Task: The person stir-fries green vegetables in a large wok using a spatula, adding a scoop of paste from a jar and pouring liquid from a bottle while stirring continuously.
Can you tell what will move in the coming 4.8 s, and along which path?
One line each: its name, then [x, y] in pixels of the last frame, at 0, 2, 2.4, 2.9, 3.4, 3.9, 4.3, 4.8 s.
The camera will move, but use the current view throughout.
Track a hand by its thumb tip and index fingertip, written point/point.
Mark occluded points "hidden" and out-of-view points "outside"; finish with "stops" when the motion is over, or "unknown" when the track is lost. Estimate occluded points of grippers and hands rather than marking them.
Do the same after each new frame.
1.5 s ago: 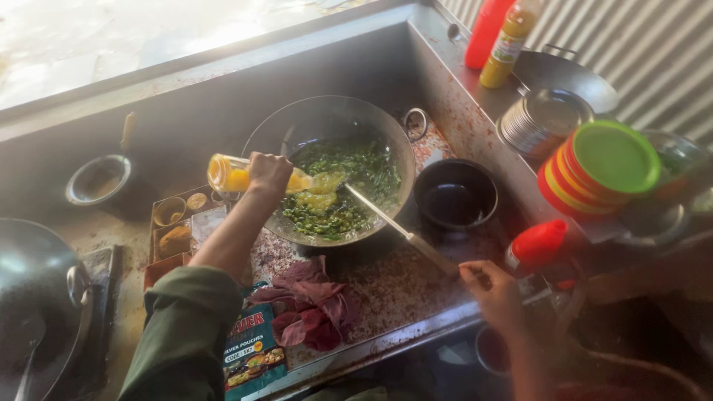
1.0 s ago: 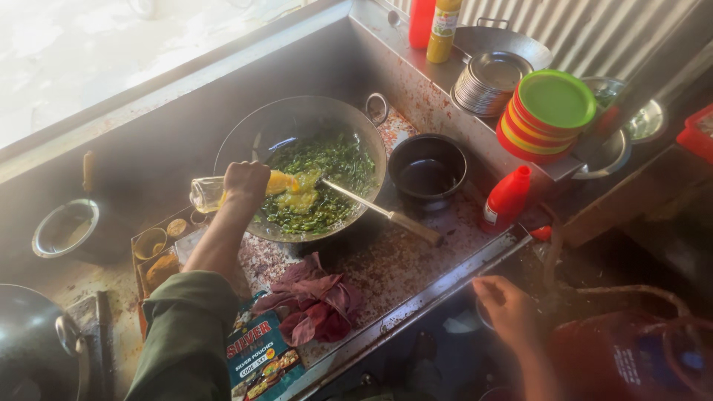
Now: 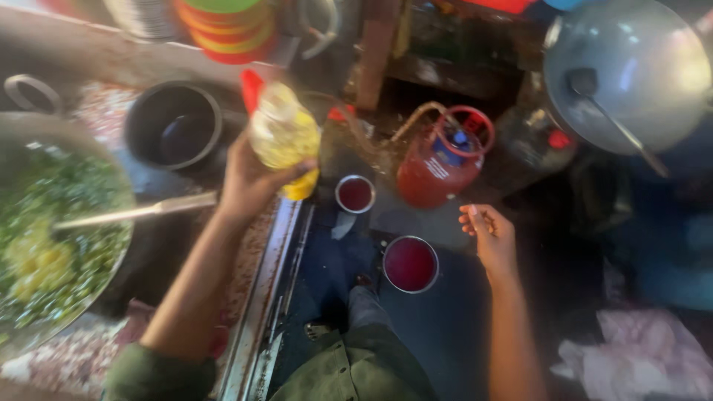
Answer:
clear plastic bottle of yellow paste: [286, 139] [400, 250] [424, 218] [382, 160] [232, 131] outside [129, 3] outside
small white bottle cap: hidden hidden [437, 189] [407, 109] hidden hidden hidden hidden
left hand: [309, 166]/[289, 123] [413, 242]/[402, 231] [438, 217]/[421, 203] [400, 162]/[375, 145] [262, 145]/[211, 111] outside [60, 25]/outside [255, 355]/[198, 384]

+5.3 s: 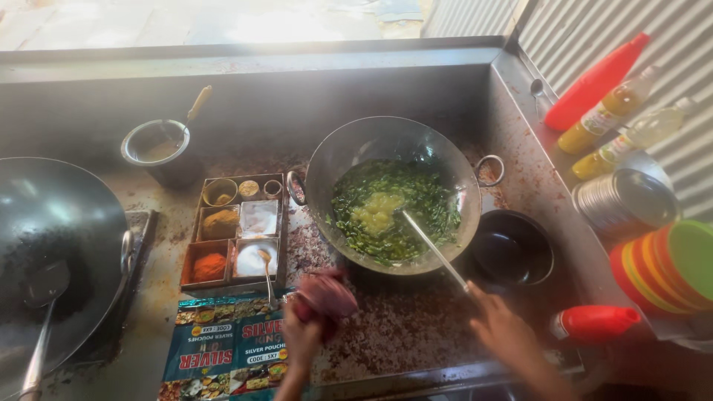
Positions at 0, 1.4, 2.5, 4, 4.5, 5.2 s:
long metal spatula with wooden handle: [437, 254] [431, 175] [512, 171] [521, 165] [453, 218] [488, 168]
dark red cloth: [323, 299] [301, 182] stops
left hand: [320, 309]/[303, 296] [301, 187]/[282, 178] [302, 190]/[283, 175] stops
right hand: [473, 321]/[471, 281] [473, 197]/[467, 184] [557, 187]/[561, 182] [553, 177]/[565, 175] [515, 244]/[504, 226] [539, 176]/[547, 167]

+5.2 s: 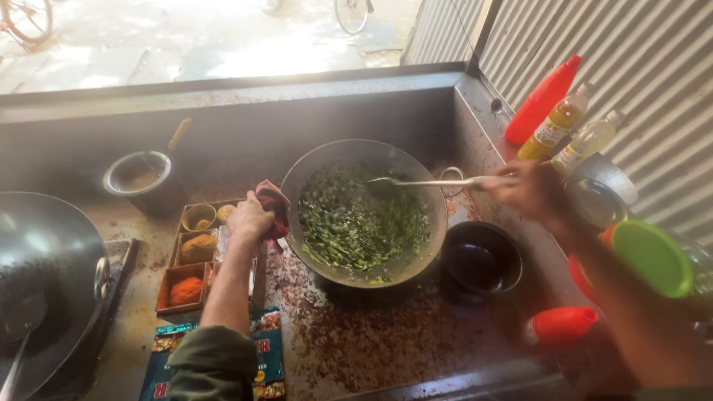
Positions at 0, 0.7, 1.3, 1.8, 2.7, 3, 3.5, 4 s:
long metal spatula with wooden handle: [435, 183] [396, 235] [399, 209] [418, 177] [411, 215] [465, 187] [408, 227] [447, 258]
left hand: [272, 215]/[252, 200] [272, 215]/[259, 182] [272, 212]/[250, 196] [274, 210]/[251, 194] [273, 213]/[250, 196] [272, 215]/[247, 194] [273, 214]/[250, 197] [270, 215]/[249, 201]
right hand: [483, 188]/[492, 180] [470, 252]/[463, 235] [448, 229]/[433, 216] [459, 179]/[469, 175] [467, 232]/[444, 222] [504, 187]/[518, 179] [469, 253]/[461, 233] [518, 303]/[501, 273]

